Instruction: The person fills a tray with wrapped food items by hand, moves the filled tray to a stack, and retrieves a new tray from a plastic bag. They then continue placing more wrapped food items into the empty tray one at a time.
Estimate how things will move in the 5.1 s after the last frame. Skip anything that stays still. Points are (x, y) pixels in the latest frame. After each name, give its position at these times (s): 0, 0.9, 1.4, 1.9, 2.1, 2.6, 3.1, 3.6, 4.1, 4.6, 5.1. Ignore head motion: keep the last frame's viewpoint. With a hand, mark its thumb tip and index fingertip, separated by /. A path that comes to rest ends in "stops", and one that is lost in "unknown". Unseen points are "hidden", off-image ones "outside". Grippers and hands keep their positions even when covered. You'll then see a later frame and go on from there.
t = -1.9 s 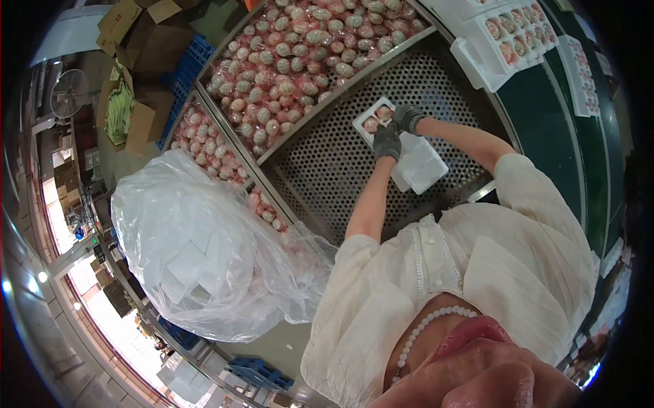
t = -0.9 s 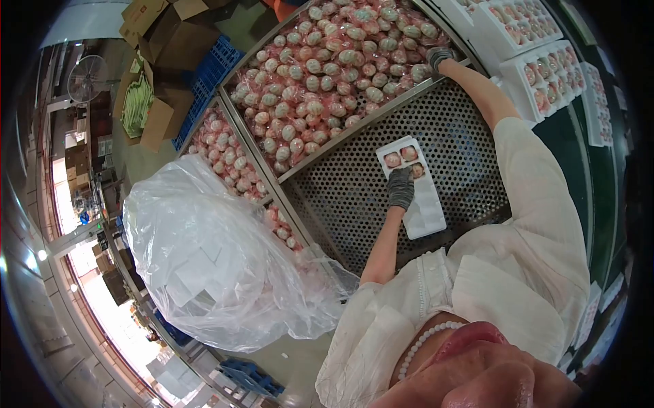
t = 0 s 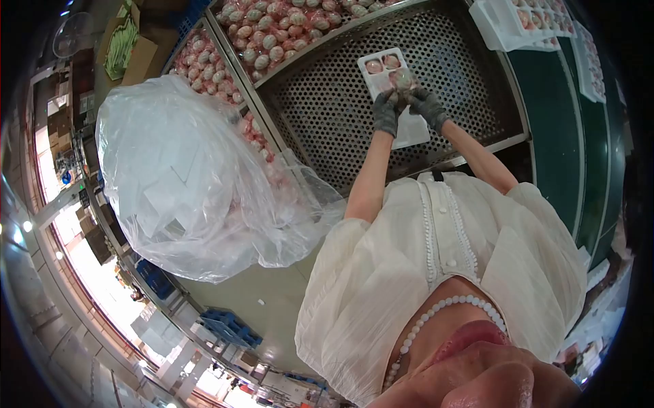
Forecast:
plastic-wrapped egg: (402, 81) (384, 78) (379, 82) (380, 81) (381, 84) stops
plastic-wrapped egg: hidden hidden hidden hidden hidden hidden hidden outside (413, 92) (411, 95) (407, 97)
left hand: (394, 94)/(394, 89) (377, 87)/(374, 83) (374, 95)/(369, 86) (376, 89)/(373, 82) (379, 89)/(376, 85) (380, 92)/(366, 86) (384, 91)/(369, 87) (377, 83)/(367, 83) (398, 95)/(397, 92) (403, 110)/(400, 101) (403, 108)/(404, 101)
right hand: (408, 96)/(407, 94) (380, 81)/(386, 65) (378, 86)/(380, 73) (385, 84)/(385, 81) (381, 84)/(383, 80) (386, 79)/(387, 75) outside outside (411, 94)/(414, 84) (411, 99)/(412, 90) (412, 100)/(413, 97)

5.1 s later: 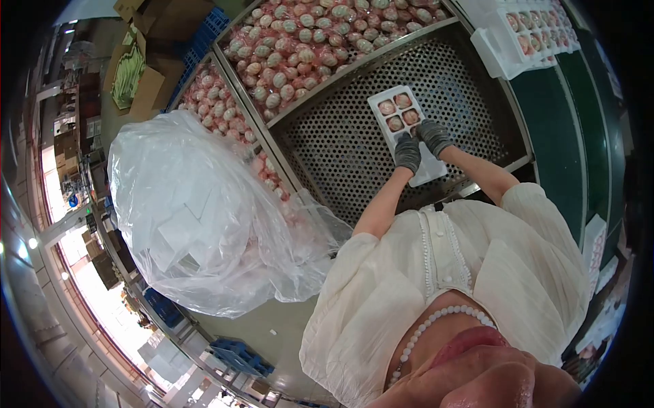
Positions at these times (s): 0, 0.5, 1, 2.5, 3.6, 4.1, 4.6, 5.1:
plastic-wrapped egg: hidden hidden (376, 4) (401, 140) stops
plastic-wrapped egg: hidden hidden hidden hidden hidden hidden (361, 44) (394, 76)
left hand: (413, 145)/(414, 137) (404, 128)/(396, 126) (405, 128)/(396, 123) (397, 140)/(394, 137) (404, 148)/(400, 143) (404, 145)/(389, 140) (406, 148)/(393, 140) (400, 141)/(389, 135)
right hand: (421, 136)/(422, 132) (385, 39)/(385, 28) (373, 15)/(376, 13) (406, 147)/(407, 139) (405, 141)/(408, 140) (390, 90)/(392, 88) (357, 47)/(367, 44) (403, 75)/(397, 74)

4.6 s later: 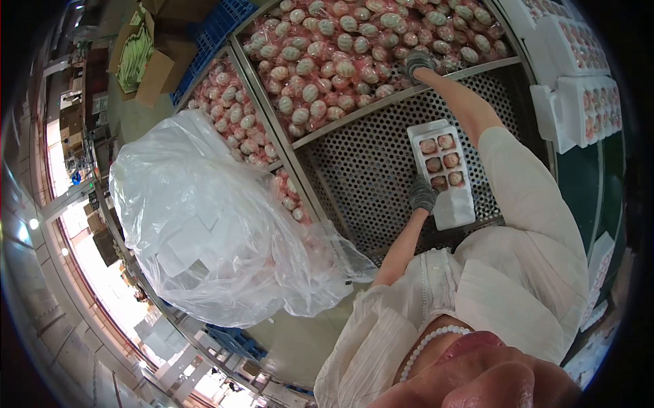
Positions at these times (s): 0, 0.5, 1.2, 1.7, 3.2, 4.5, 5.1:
plastic-wrapped egg: (410, 63) (451, 125) (471, 210) (464, 203) (459, 195) (458, 187) (458, 187)
plastic-wrapped egg: hidden hidden hidden hidden hidden (399, 41) (458, 202)
left hand: (437, 186)/(425, 174) (435, 185)/(425, 176) (457, 206)/(454, 199) (453, 197)/(449, 195) (455, 204)/(456, 195) (450, 190)/(450, 184) (447, 204)/(449, 200)
right hand: (404, 66)/(415, 63) (462, 129)/(455, 125) (472, 233)/(486, 210) (467, 219)/(471, 204) (460, 198)/(462, 195) (398, 45)/(404, 34) (456, 211)/(460, 192)

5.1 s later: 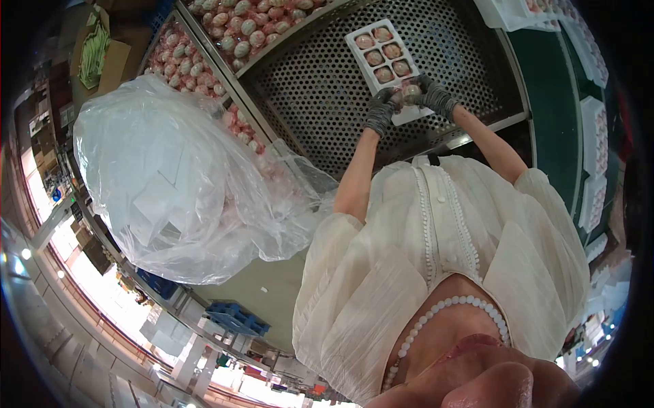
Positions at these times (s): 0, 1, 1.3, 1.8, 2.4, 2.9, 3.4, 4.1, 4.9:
plastic-wrapped egg: (410, 93) (406, 86) (404, 93) (407, 109) (407, 101) (393, 91) stops
left hand: (398, 95)/(400, 94) (389, 98)/(390, 93) (390, 102)/(392, 100) (392, 103)/(389, 101) (392, 103)/(389, 96) (385, 100)/(383, 92) (390, 112)/(385, 99) (383, 93)/(384, 98) (390, 95)/(377, 91)
right hand: (409, 99)/(411, 84) (405, 93)/(405, 77) (405, 101)/(406, 84) (406, 116)/(407, 103) (403, 108)/(407, 90) (391, 95)/(394, 78) (391, 93)/(395, 86) (391, 94)/(394, 92) (269, 8)/outside

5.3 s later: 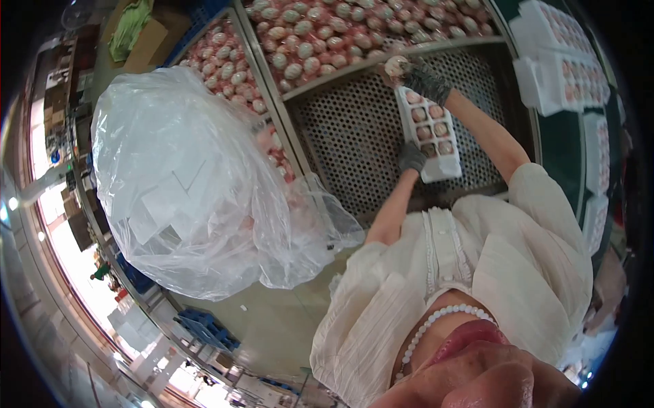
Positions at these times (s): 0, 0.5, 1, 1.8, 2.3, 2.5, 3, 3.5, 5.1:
plastic-wrapped egg: (396, 67) (456, 158) (450, 169) stops
left hand: (422, 151)/(415, 148) (442, 159)/(443, 155) (443, 173)/(441, 166) (445, 175)/(441, 167) (449, 171)/(446, 166) (446, 175)/(444, 168) (447, 165)/(440, 158) (450, 164)/(436, 153) unknown
right hand: (402, 68)/(393, 63) (462, 164)/(462, 154) (453, 175)/(453, 165) (447, 170)/(446, 162) (449, 168)/(450, 159) (445, 166)/(447, 158) (446, 167)/(446, 163) (461, 148)/(460, 142) unknown

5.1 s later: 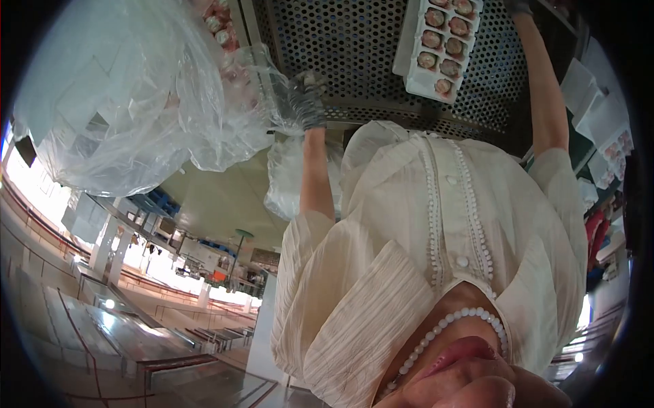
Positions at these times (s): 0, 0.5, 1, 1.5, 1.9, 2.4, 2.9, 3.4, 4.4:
plastic-wrapped egg: hidden outside outside (369, 9) (427, 112) (428, 95) (427, 87) (423, 81) (424, 80)

